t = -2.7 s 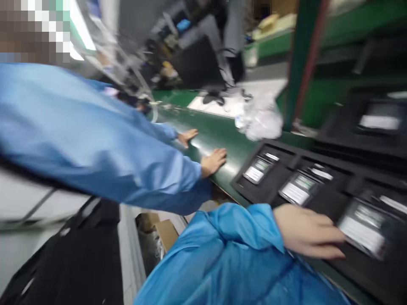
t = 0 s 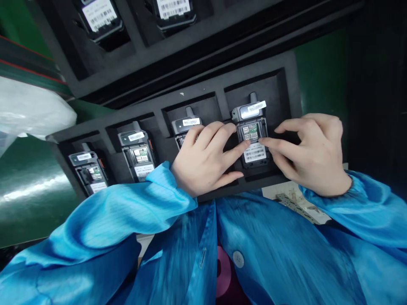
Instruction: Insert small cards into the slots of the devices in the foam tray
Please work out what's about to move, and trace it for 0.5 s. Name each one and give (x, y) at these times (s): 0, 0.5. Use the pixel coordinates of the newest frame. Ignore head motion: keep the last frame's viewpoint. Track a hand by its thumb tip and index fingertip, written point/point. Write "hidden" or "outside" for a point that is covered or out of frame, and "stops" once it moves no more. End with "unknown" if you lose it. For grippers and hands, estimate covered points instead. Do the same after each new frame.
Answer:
right hand: (272, 151)/(264, 140) (263, 147)/(261, 122)

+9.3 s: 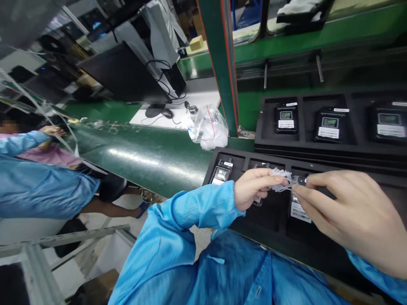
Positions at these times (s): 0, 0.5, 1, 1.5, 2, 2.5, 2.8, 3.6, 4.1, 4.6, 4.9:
bunch of translucent white gaskets: (280, 180) (278, 185) (283, 200) (267, 186) (275, 210) (280, 176) (278, 167) (277, 198) (266, 181) (279, 189) (280, 190)
small translucent rectangular gasket: hidden (349, 175) (380, 191) (315, 195) (292, 238) (325, 217) (347, 220) (322, 203) (306, 197) (302, 192) (302, 193)
left hand: (289, 178)/(287, 186) (273, 200)/(277, 192) (284, 214)/(298, 216) (281, 206)/(273, 205) (267, 218)/(270, 220) (280, 181)/(276, 182) (276, 172)/(279, 165) (268, 199)/(278, 174) (259, 190)/(271, 177) (282, 217)/(296, 204) (288, 214)/(288, 204)
right hand: (303, 196)/(296, 191) (367, 181)/(371, 179) (397, 196)/(399, 196) (322, 201)/(324, 203) (300, 231)/(308, 239) (325, 222)/(330, 227) (356, 223)/(362, 229) (336, 205)/(335, 207) (319, 199)/(320, 203) (312, 190)/(311, 193) (314, 193)/(311, 192)

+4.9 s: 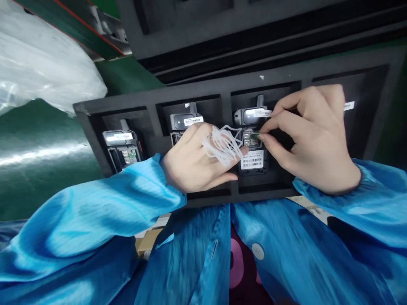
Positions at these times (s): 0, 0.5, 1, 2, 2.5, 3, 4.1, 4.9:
bunch of translucent white gaskets: (224, 144) (226, 149) (229, 129) hidden (123, 175) (132, 140) (164, 143) (167, 138)
small translucent rectangular gasket: (252, 138) (252, 138) (253, 139) (243, 186) hidden hidden hidden hidden
small translucent rectangular gasket: hidden hidden hidden hidden (162, 211) (189, 145) stops
left hand: (238, 180)/(238, 158) (238, 184)/(243, 161) (248, 181)/(245, 142) unknown
right hand: (267, 134)/(263, 130) (277, 159)/(265, 148) (270, 155)/(262, 133) (216, 187)/(202, 187) (180, 205)/(181, 207) (196, 139)/(199, 139) (208, 164)/(203, 154) (209, 163)/(197, 144)

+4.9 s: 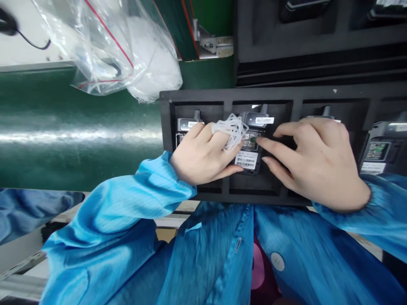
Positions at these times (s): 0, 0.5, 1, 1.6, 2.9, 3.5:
bunch of translucent white gaskets: (231, 131) (226, 135) (199, 159) (193, 172) (130, 147) (164, 152)
small translucent rectangular gasket: (251, 141) (251, 140) (248, 158) hidden hidden hidden
left hand: (241, 174)/(241, 142) (244, 180)/(244, 146) (196, 207)/(206, 217) (167, 164)/(211, 158) (162, 180)/(179, 164) (188, 179)/(186, 150)
right hand: (268, 160)/(262, 141) (267, 159)/(264, 142) (240, 163)/(232, 158) (226, 169)/(224, 172) (198, 137)/(202, 139) (197, 141)/(203, 143)

